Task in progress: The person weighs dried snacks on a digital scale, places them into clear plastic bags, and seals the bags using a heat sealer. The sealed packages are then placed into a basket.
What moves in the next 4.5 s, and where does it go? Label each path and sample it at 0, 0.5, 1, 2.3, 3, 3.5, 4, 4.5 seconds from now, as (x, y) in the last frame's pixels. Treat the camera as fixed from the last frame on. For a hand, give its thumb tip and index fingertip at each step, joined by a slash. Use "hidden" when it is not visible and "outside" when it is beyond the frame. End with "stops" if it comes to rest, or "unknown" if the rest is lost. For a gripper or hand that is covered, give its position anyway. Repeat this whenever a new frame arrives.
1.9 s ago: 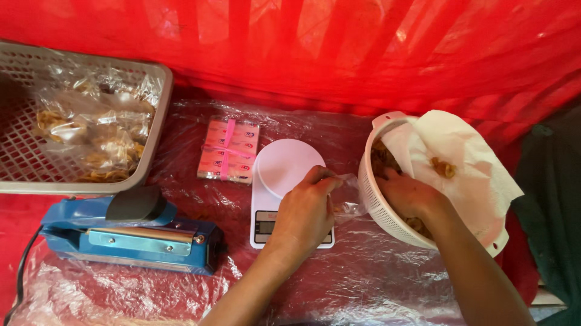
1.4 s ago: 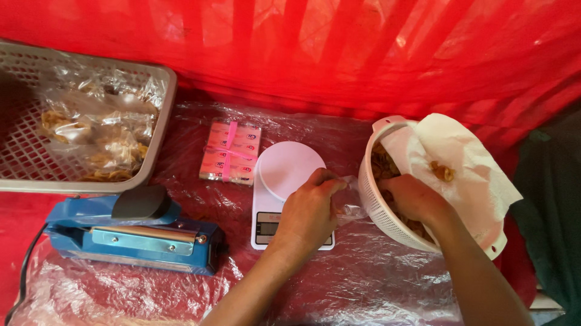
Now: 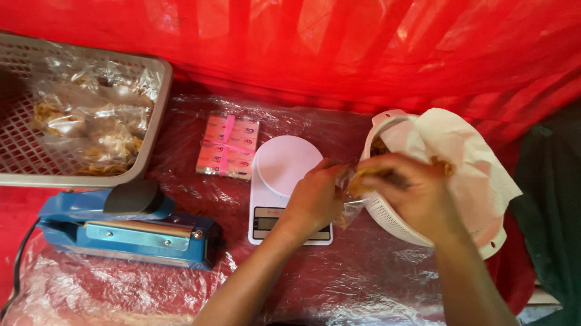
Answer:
small clear plastic bag: (349, 199) (344, 202) (348, 181) (340, 196) (342, 198) (340, 185) (332, 194) (340, 186)
handful of golden dried snacks: (363, 179) (354, 186) (344, 193) (331, 206) (344, 211) (328, 203) (319, 206) (323, 207)
left hand: (342, 189)/(349, 175) (337, 194)/(343, 182) (307, 168)/(297, 144) (302, 184)/(331, 175) (317, 194)/(343, 186) (300, 178)/(324, 177) (291, 175)/(324, 186) (296, 171)/(329, 190)
right hand: (367, 182)/(363, 167) (345, 198)/(346, 189) (369, 181)/(369, 171) (363, 190)/(368, 167) (364, 194)/(347, 166) (376, 192)/(374, 185) (378, 197)/(376, 197) (386, 202)/(376, 195)

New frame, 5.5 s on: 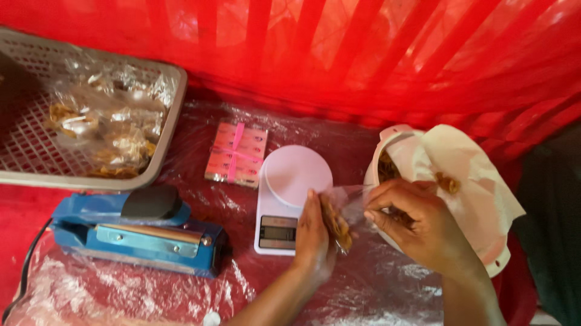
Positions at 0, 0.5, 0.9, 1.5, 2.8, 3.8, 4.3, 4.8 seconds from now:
small clear plastic bag: (345, 213) (345, 206) (352, 210) (354, 206) (358, 201) (367, 199) stops
handful of golden dried snacks: (337, 225) (339, 223) (341, 225) (339, 221) (344, 216) (354, 214) (356, 219) (363, 220)
handful of golden dried snacks: hidden hidden hidden hidden hidden (421, 183) (352, 194) (351, 198)
left hand: (309, 196)/(329, 208) (320, 204)/(338, 209) (323, 203)/(342, 211) (320, 198)/(338, 204) (326, 191)/(345, 201) (337, 187)/(357, 200) (335, 191)/(358, 192) (341, 195)/(358, 185)
right hand: (368, 213)/(376, 211) (376, 213)/(382, 206) (389, 216)/(375, 208) (403, 206)/(395, 197) (396, 217)/(391, 202) (421, 200)/(421, 181) (380, 191)/(376, 172) (385, 211)/(375, 195)

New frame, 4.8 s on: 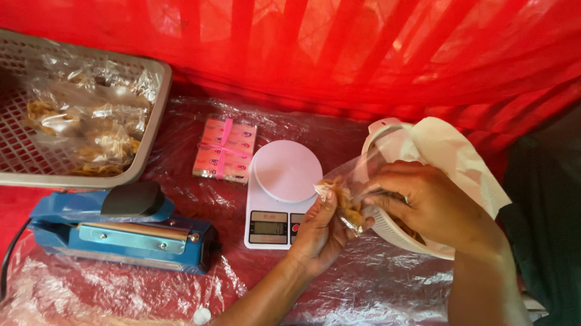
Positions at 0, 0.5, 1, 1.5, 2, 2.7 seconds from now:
handful of golden dried snacks: (350, 215) (339, 214) (336, 215) (334, 218) (337, 217) (338, 221)
handful of golden dried snacks: (338, 193) (331, 195) (331, 195) (327, 199) (330, 200) (331, 203)
left hand: (328, 190)/(344, 179) (311, 184)/(338, 189) (310, 183)/(336, 195) (309, 183)/(332, 192) (314, 185)/(336, 196) (317, 186)/(345, 188)
right hand: (371, 204)/(361, 189) (371, 207)/(368, 193) (369, 196)/(368, 189) (401, 216)/(401, 213) (401, 215)/(402, 219) (409, 211)/(404, 210)

